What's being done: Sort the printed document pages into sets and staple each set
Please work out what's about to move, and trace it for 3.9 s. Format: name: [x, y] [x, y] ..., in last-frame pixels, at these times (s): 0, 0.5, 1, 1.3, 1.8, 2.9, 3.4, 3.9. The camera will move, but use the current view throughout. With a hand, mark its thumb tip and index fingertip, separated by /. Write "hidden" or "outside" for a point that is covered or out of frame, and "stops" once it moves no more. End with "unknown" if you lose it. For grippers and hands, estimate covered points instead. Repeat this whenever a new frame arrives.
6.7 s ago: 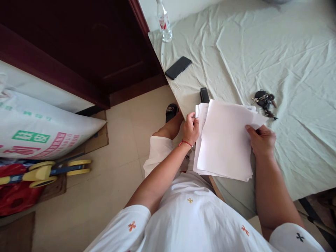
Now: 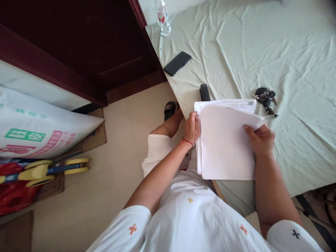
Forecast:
stack of white printed document pages: [227, 141] [226, 139] [220, 135] stops
left hand: [197, 116]/[199, 115] [195, 115]/[198, 116] [197, 116]/[194, 111] [198, 115]/[194, 110] [197, 115]/[196, 115] [200, 116]/[193, 112] [199, 116]/[193, 112] [198, 116]/[198, 114]
right hand: [244, 127]/[245, 125] [247, 126]/[249, 128] [277, 122]/[276, 122] [277, 123]/[280, 121] [276, 124]/[282, 123] [280, 125]/[272, 124] unknown

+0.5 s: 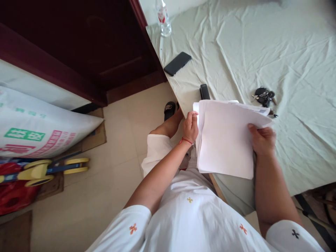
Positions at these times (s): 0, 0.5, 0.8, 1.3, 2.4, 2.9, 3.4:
stack of white printed document pages: [226, 139] [220, 134] stops
left hand: [195, 114]/[198, 115] [196, 115]/[194, 111] [197, 114]/[194, 109] [197, 114]/[196, 115] [199, 116]/[193, 112] [198, 115]/[193, 112] [198, 116]/[198, 114]
right hand: [247, 125]/[249, 127] [276, 122]/[276, 121] [276, 122]/[280, 120] [275, 124]/[282, 123] [279, 124]/[272, 123] unknown

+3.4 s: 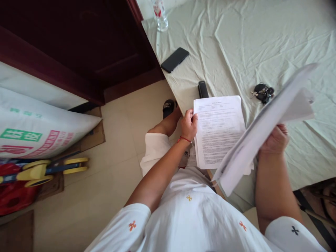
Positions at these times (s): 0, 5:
right hand: [266, 122]/[272, 120] [281, 122]/[283, 119]

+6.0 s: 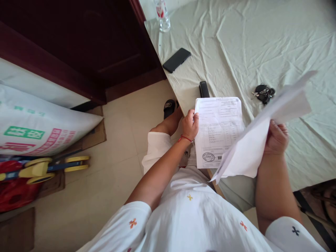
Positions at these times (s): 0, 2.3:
right hand: [267, 122]/[271, 120] [290, 123]/[287, 121]

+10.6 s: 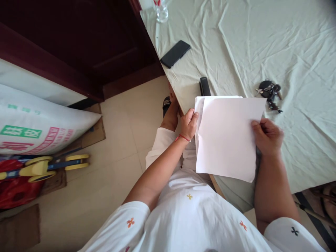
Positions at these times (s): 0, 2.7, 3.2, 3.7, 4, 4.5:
stack of white printed document pages: [227, 137] [232, 146] [213, 143] [221, 123] [243, 122] [244, 127]
left hand: [199, 111]/[193, 119] [206, 147]/[205, 134] [191, 130]/[191, 124] [189, 119]/[189, 115] [186, 115]/[181, 99] [199, 124]/[199, 117]

